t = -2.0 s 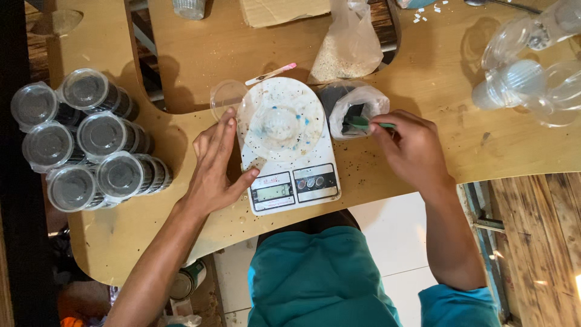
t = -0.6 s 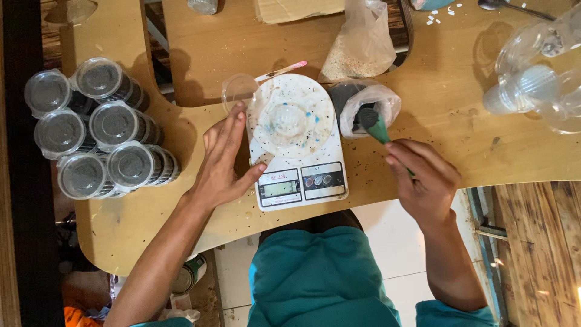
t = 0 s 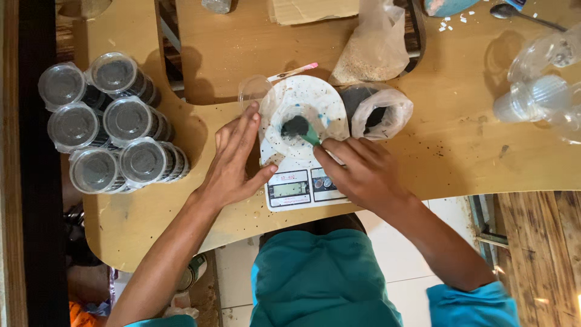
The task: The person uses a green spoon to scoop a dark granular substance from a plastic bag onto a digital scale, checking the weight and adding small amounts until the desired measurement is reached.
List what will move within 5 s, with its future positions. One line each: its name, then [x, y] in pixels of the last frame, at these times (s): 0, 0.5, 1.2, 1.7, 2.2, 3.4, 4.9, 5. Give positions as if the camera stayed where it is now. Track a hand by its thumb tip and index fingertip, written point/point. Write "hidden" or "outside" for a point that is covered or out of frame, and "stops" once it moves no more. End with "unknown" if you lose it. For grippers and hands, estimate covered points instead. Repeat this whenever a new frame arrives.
green plastic spoon: [313, 139] [320, 140] [413, 131] [376, 119] hidden [332, 140] [394, 140] [395, 135]
left hand: [278, 167]/[258, 115] [277, 165]/[262, 118] [277, 163]/[264, 117] [277, 166]/[264, 116] [277, 165]/[264, 116] [279, 168]/[266, 121] [252, 153]/[243, 122] [276, 160]/[275, 137]
right hand: [329, 154]/[318, 150] [332, 157]/[324, 153] [422, 135]/[415, 130] [384, 119]/[376, 114] [381, 125]/[373, 119] [346, 154]/[336, 152] [398, 147]/[398, 139] [396, 141]/[397, 132]

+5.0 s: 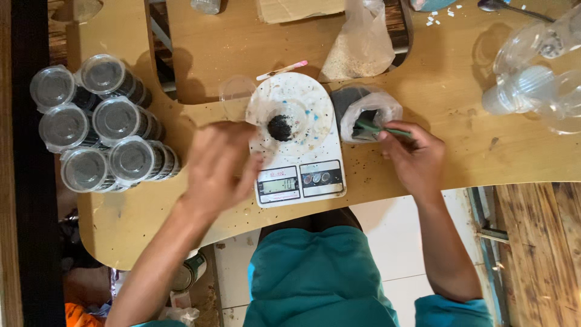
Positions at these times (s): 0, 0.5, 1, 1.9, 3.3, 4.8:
green plastic spoon: [381, 130] [366, 129] [384, 126] [386, 149] [405, 149] [405, 156]
plastic bag of dark granules: [367, 113] [367, 113] [385, 115] [397, 135] [399, 134] [412, 118]
left hand: [260, 156]/[259, 133] [356, 144]/[357, 135] [362, 120]/[367, 97] [372, 126]/[383, 113] [387, 112]/[388, 100] [413, 124]/[413, 93]
right hand: [382, 136]/[383, 127] [372, 138]/[369, 124] [390, 131]/[383, 125] [396, 140]/[414, 117] [403, 156]/[403, 144] [395, 144]/[396, 143]

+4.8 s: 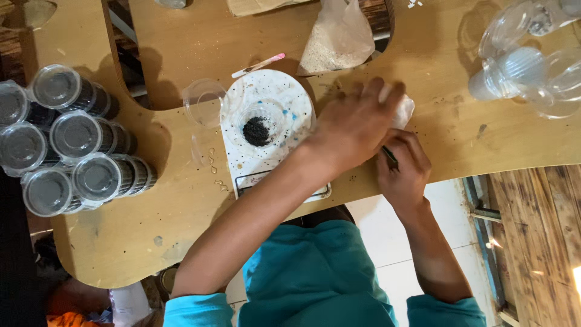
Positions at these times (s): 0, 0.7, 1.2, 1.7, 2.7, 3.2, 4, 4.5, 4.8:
green plastic spoon: [387, 154] [381, 141] [388, 138] [397, 152] [311, 133] [383, 134] [371, 139] [382, 140] [400, 150]
plastic bag of dark granules: [392, 114] [363, 116] stops
left hand: [392, 122]/[391, 88] [318, 165]/[334, 150] [171, 125]/[130, 102] [209, 137]/[171, 103] [229, 140]/[204, 111] stops
right hand: [376, 142]/[377, 142] [382, 144]/[383, 142] [386, 136]/[389, 139] [392, 153]/[400, 158] [316, 139]/[312, 138] [392, 136]/[387, 130] [364, 135]/[358, 130] [382, 141]/[375, 136] [400, 154]/[395, 149]

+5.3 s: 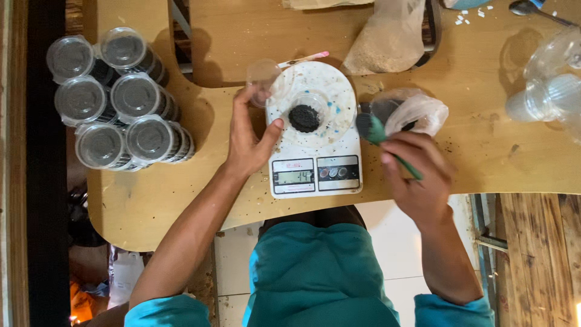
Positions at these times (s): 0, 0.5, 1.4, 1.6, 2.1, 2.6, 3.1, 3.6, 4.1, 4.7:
green plastic spoon: [385, 144] [325, 123] [424, 139] [415, 143] [422, 139] [442, 147] [410, 142] [321, 125] [445, 138] [421, 144]
right hand: [383, 150]/[382, 144] [335, 132]/[323, 127] [426, 135]/[423, 130] [416, 137]/[414, 132] [419, 137]/[416, 131] [442, 145]/[439, 141] [405, 142]/[405, 136] [330, 131]/[318, 126] [442, 137]/[441, 136] [423, 134]/[419, 129]

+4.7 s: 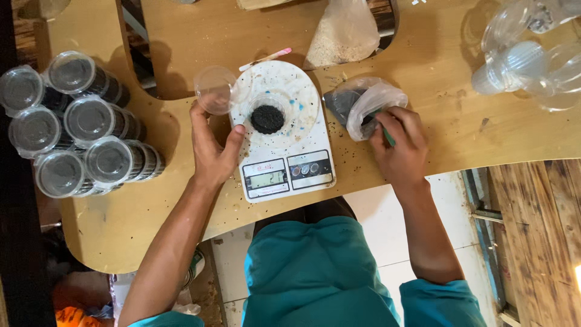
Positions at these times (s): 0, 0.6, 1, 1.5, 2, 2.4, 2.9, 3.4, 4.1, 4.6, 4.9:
green plastic spoon: [384, 131] [372, 134] [375, 132] [382, 128] [408, 141] [305, 130] [320, 120] [383, 132] [373, 132] [371, 130] [379, 126]
right hand: [385, 121]/[380, 117] [366, 128]/[361, 123] [370, 127]/[364, 120] [380, 131]/[376, 125] [407, 148]/[404, 137] [305, 138]/[303, 130] [325, 130]/[319, 121] [392, 130]/[385, 127] [369, 126]/[362, 114] [367, 129]/[363, 115] [377, 127]/[375, 115]

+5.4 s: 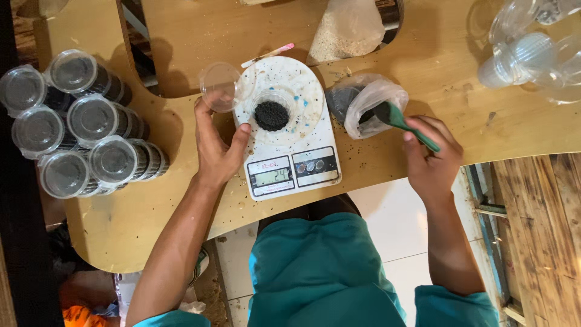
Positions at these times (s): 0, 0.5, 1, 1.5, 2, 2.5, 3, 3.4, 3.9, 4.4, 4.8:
green plastic spoon: [406, 127] [395, 135] [298, 123] [367, 121] [394, 119] [373, 128] [376, 126] [378, 132] [375, 135] [381, 123] [390, 126]
right hand: [408, 129]/[406, 120] [397, 137]/[395, 129] [305, 127]/[298, 118] [369, 124]/[367, 115] [394, 120]/[391, 113] [370, 128]/[367, 122] [373, 125]/[366, 120] [374, 124]/[368, 120] [366, 126]/[353, 119] [380, 125]/[373, 119] [390, 129]/[385, 125]

